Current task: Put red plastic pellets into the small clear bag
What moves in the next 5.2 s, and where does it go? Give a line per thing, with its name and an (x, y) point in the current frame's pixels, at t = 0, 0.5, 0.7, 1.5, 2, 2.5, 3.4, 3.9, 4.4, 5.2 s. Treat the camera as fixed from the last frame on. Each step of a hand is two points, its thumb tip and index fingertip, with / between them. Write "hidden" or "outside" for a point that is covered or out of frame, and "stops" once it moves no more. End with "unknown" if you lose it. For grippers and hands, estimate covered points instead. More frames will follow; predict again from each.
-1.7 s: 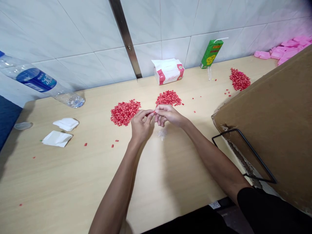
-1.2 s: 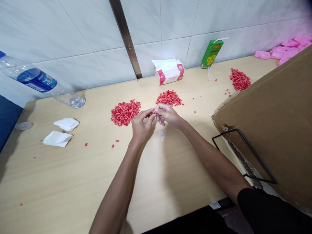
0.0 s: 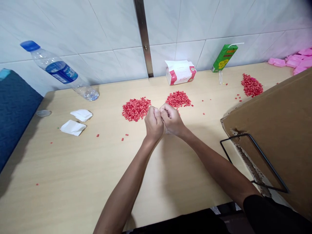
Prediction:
left hand: (157, 109)/(157, 117) (155, 108)/(155, 120) (154, 108)/(155, 120) (158, 108)/(156, 121) (160, 106)/(154, 120) (159, 104)/(155, 121) (160, 107)/(162, 104) (162, 110)/(164, 108) (165, 135)/(167, 130) (171, 124)/(168, 127)
right hand: (160, 111)/(161, 116) (159, 112)/(161, 117) (159, 112)/(161, 117) (165, 109)/(166, 113) (164, 105)/(166, 106) (168, 102)/(168, 106) (160, 96)/(159, 106) (163, 105)/(163, 110) (181, 100)/(180, 105) (179, 103)/(179, 108)

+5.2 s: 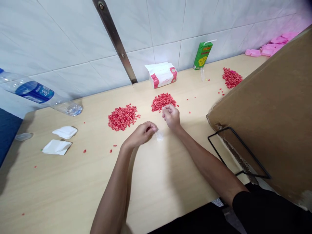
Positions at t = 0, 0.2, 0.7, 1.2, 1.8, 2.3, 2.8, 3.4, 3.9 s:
red plastic pellet: hidden hidden (156, 113) (152, 117) stops
left hand: (157, 129)/(155, 132) (155, 125)/(152, 128) (153, 123)/(151, 121) (152, 119)/(148, 115) (152, 120)/(146, 116) (153, 120)/(148, 118) (154, 121)/(149, 116) (153, 119)/(151, 119) (152, 120)/(152, 121)
right hand: (162, 107)/(164, 111) (163, 107)/(165, 110) (158, 111)/(159, 114) (153, 115)/(154, 118) stops

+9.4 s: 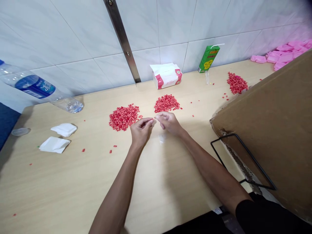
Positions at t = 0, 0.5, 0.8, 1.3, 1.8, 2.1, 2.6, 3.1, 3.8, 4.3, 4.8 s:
left hand: (151, 120)/(151, 119) (150, 124)/(152, 125) (153, 130)/(154, 129) (158, 139)/(158, 137) (159, 129)/(158, 131) (159, 126)/(157, 123) (157, 119)/(155, 116) (154, 120)/(156, 121) (155, 120)/(154, 122) (156, 119)/(156, 121) (158, 120)/(158, 122)
right hand: (156, 116)/(158, 120) (169, 117)/(168, 114) (169, 120)/(168, 115) (166, 118)/(167, 116) (161, 120)/(161, 117) (161, 123)/(164, 121) (160, 127)/(154, 125) (160, 126)/(154, 124) (159, 127)/(160, 125) (159, 115)/(162, 122) (159, 116)/(161, 124)

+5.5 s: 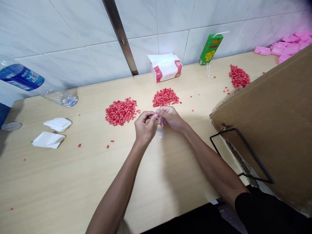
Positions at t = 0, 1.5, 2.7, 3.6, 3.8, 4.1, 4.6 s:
left hand: (157, 114)/(156, 114) (155, 116)/(154, 115) (137, 113)/(138, 112) (155, 129)/(156, 131) (157, 128)/(157, 128) (158, 128)/(159, 126) (159, 126)/(157, 121)
right hand: (156, 110)/(159, 117) (156, 117)/(155, 119) (167, 112)/(166, 110) (164, 107)/(161, 105) (164, 106)/(163, 106) (161, 109)/(163, 108) (160, 117)/(160, 115)

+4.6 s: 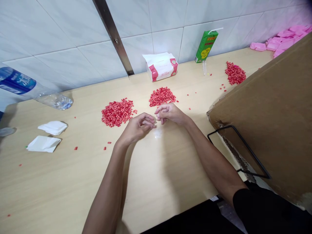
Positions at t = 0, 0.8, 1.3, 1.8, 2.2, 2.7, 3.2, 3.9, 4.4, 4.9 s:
red plastic pellet: (156, 114) (154, 114) (152, 115) (153, 116) (154, 116) (154, 118) (153, 118) (153, 118) (148, 117) hidden
left hand: (155, 126)/(153, 121) (151, 117)/(148, 113) (153, 116)/(150, 111) (153, 117)/(151, 111) (155, 118)/(151, 111) (155, 118)/(150, 113) (155, 119)/(150, 114) (157, 120)/(153, 115) (151, 117)/(147, 115) (126, 112)/(121, 106)
right hand: (156, 117)/(157, 114) (153, 110)/(157, 115) (151, 111)/(156, 118) (149, 112)/(155, 119) (151, 110)/(155, 119) (151, 113)/(157, 120) (150, 114)/(157, 121) (151, 112)/(156, 119) (154, 104)/(158, 114) (163, 108)/(161, 106)

